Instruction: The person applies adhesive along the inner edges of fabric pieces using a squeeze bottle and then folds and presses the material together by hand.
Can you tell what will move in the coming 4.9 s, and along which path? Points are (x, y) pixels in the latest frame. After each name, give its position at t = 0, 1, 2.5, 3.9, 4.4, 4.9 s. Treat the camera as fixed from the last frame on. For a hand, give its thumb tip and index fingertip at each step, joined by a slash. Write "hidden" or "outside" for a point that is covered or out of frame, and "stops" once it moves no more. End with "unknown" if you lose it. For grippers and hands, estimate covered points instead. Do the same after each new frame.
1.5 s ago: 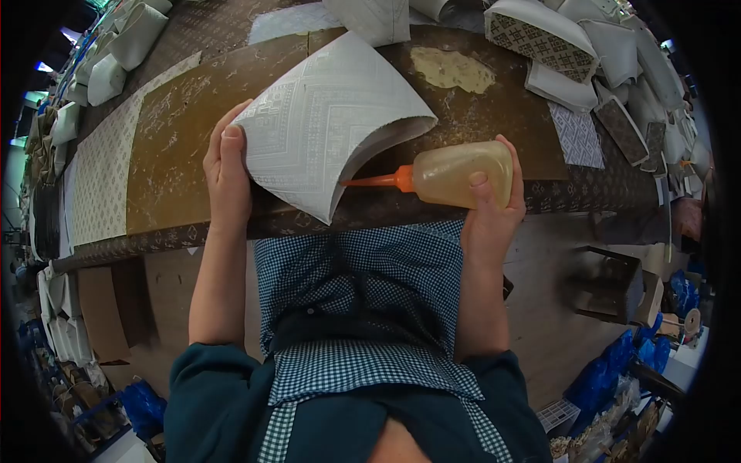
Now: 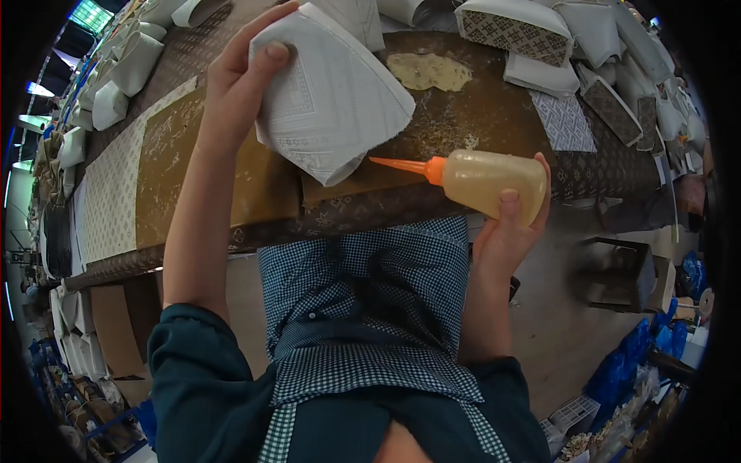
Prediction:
glue squeeze bottle with orange nozzle: (486, 183) (462, 175) (476, 151) (508, 166) (497, 146) (478, 147)
white embossed bag shell: (330, 95) (323, 95) (144, 78) (154, 43) stops
white embossed bag shell: (357, 19) (357, 19) (357, 19) (328, 124) (331, 135) (327, 131)
left hand: (276, 41)/(284, 8) (268, 49)/(276, 11) (150, 106)/(134, 116) (258, 141)/(260, 112) (255, 127)/(264, 107) (249, 123)/(266, 107)
right hand: (504, 186)/(538, 156) (476, 173)/(509, 145) (501, 153)/(519, 131) (526, 175)/(564, 152) (501, 150)/(550, 130) (492, 147)/(527, 125)

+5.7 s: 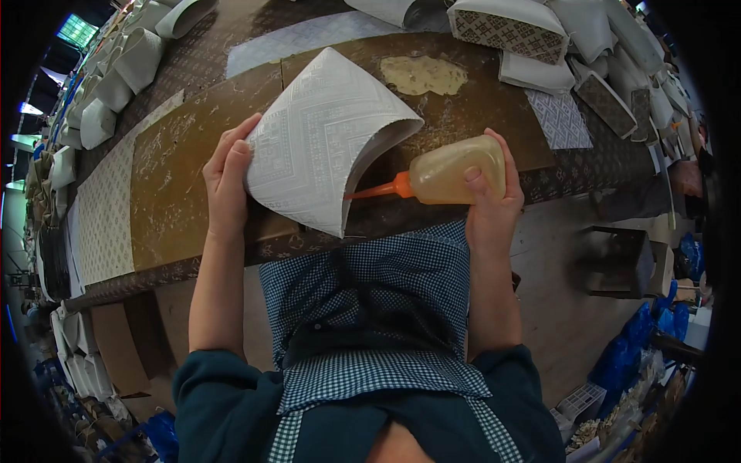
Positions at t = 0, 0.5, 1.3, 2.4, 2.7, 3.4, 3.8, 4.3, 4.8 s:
glue squeeze bottle with orange nozzle: (452, 172) (446, 198) (497, 177) (479, 201) (516, 194) (494, 154) (482, 157) (467, 164) (456, 182)
white embossed bag shell: (322, 139) (326, 143) (339, 100) (349, 113) (351, 100) (324, 155) (325, 146) stops
left hand: (244, 142)/(258, 121) (254, 147)/(264, 121) (283, 35)/(295, 5) (328, 77)/outside (291, 115)/(281, 29) (248, 181)/(248, 148) (241, 161)/(251, 134) stops
right hand: (465, 167)/(489, 131) (459, 194)/(476, 152) (515, 179)/(543, 147) (503, 202)/(515, 170) (542, 201)/(555, 174) (507, 156)/(547, 133) (496, 156)/(528, 131) (479, 161)/(508, 130) (469, 175)/(493, 139)

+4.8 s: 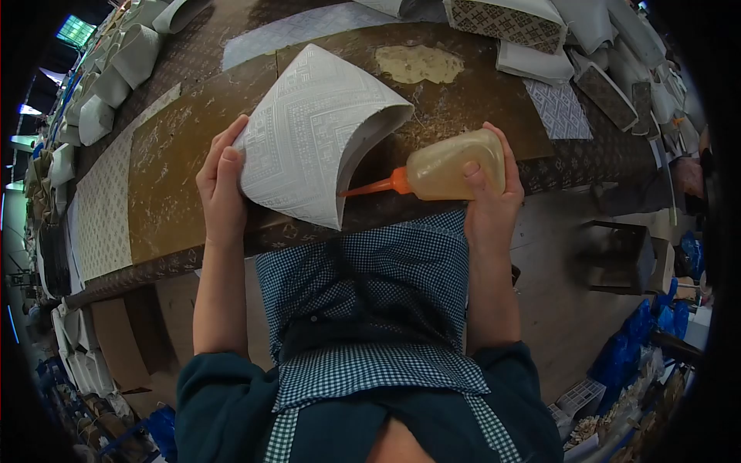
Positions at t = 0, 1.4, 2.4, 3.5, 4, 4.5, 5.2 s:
glue squeeze bottle with orange nozzle: (450, 169) (476, 163) (472, 182) (465, 130) (469, 129) (472, 131) (513, 170)
white embossed bag shell: (315, 134) (340, 96) (341, 99) (108, 161) (106, 122) stops
white embossed bag shell: hidden hidden hidden outside outside outside (287, 76)
left hand: (232, 147)/(245, 124) (286, 23)/outside (292, 33)/(312, 3) (110, 193)/(100, 199) (169, 57)/(159, 50) outside (227, 111)/(211, 78)
right hand: (464, 162)/(489, 125) (490, 162)/(531, 128) (487, 184)/(520, 149) (493, 128)/(511, 104) (498, 127)/(516, 108) (506, 132)/(516, 115) (542, 181)/(552, 153)

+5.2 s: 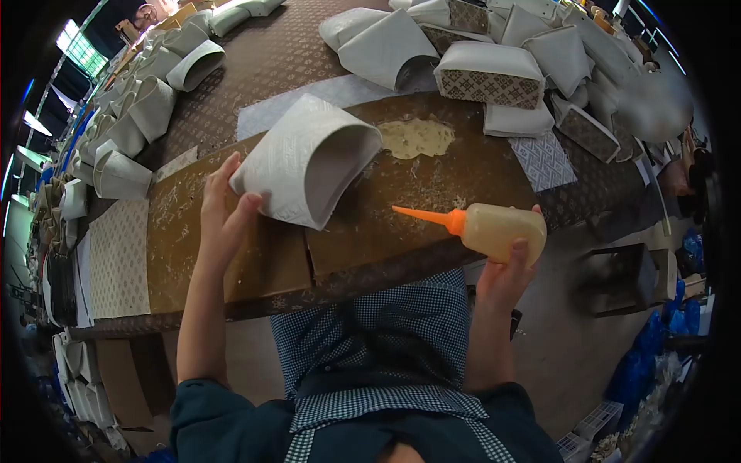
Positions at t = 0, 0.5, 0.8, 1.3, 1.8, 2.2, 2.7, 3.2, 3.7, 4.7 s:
glue squeeze bottle with orange nozzle: (498, 231) (509, 230) (495, 210) (478, 203) (460, 206) (449, 216) (441, 236) (466, 230) (460, 226) (451, 249)
white embossed bag shell: (303, 160) (343, 186) (347, 190) (339, 190) (333, 191) (333, 193) (335, 196) (348, 169) (348, 171) (355, 183)
left hand: (252, 190)/(236, 156) (277, 201)/(277, 176) (280, 202)/(281, 176) (272, 203)/(276, 179) (265, 205)/(272, 182) (265, 207)/(271, 183) (266, 177)/(277, 157) (360, 106)/(348, 80) (311, 142)/(303, 91) (334, 157)/(326, 84)
right hand: (521, 240)/(533, 209) (523, 238)/(555, 210) (498, 216)/(541, 190) (487, 203)/(521, 179) (471, 204)/(498, 175) (460, 212)/(484, 178) (450, 232)/(468, 193) (479, 229)/(501, 195) (469, 226)/(503, 190) (467, 246)/(487, 213)

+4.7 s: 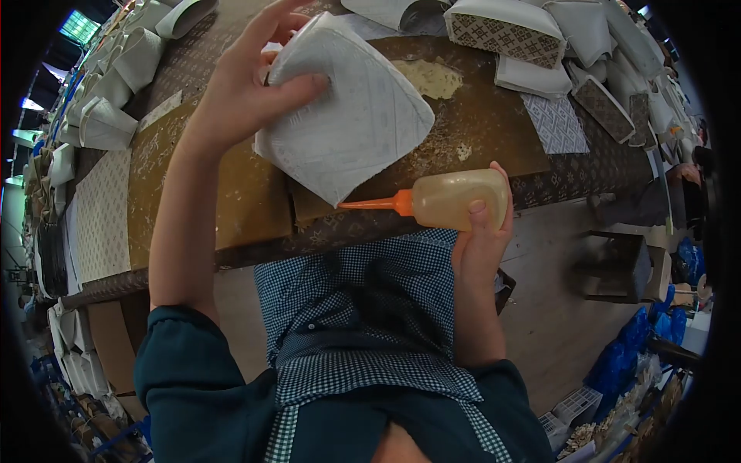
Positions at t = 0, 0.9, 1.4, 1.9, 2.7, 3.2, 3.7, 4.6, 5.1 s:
glue squeeze bottle with orange nozzle: (454, 200) (473, 138) (450, 143) (434, 154) (432, 188) (470, 170) (461, 187) (462, 190) (469, 162)
white embossed bag shell: (344, 110) (304, 142) (307, 139) (310, 137) (307, 140) (324, 104) (325, 112) (303, 120) (119, 162)
left hand: (320, 78)/(317, 0) (235, 164)/(234, 138) (236, 153)/(239, 129) (238, 148)/(242, 123) (329, 61)/(315, 58) (280, 49)/(290, 7) (288, 61)/(296, 15) (290, 72)/(297, 21) (100, 220)/(75, 222)
right hand: (472, 198)/(496, 166) (480, 140)/(531, 115) (463, 137)/(496, 109) (446, 147)/(474, 111) (447, 184)/(466, 143) (483, 172)/(526, 139) (471, 191)/(511, 156) (477, 192)/(516, 157) (498, 170)/(514, 140)

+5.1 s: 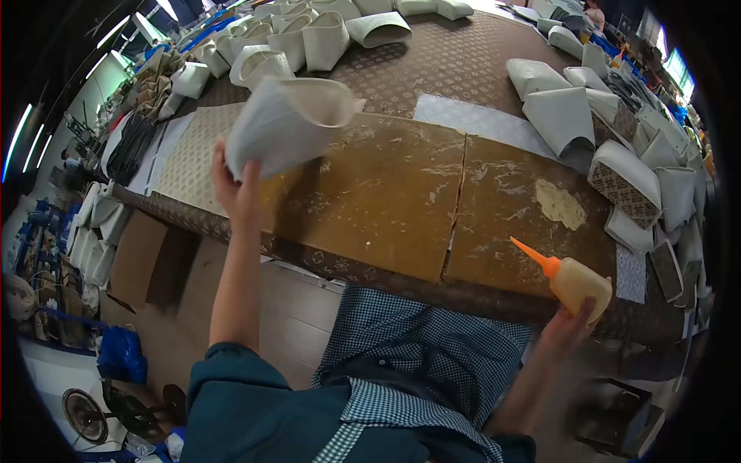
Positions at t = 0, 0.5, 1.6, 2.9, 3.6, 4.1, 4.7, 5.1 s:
glue squeeze bottle with orange nozzle: (577, 285) (569, 271) (589, 292) (591, 307) (581, 288) (569, 284) (553, 296) (549, 307)
white embossed bag shell: (287, 123) (213, 122) (230, 88) stops
white embossed bag shell: (560, 120) (560, 120) (560, 120) (534, 235) (528, 232) (520, 229) (518, 231) (497, 223)
left hand: (253, 160)/(219, 141) (224, 151)/(219, 158) (481, 103)/(481, 110) (472, 197)/(467, 178) (462, 193)/(461, 177) (452, 191)/(456, 178) (453, 195)/(456, 180) (538, 180)/(519, 162)
right hand: (595, 297)/(606, 280) (585, 279)/(598, 263) (607, 305)/(610, 284) (591, 312)/(622, 309) (589, 292)/(614, 283) (579, 285)/(601, 270) (562, 298)/(582, 277) (562, 307)/(577, 286)

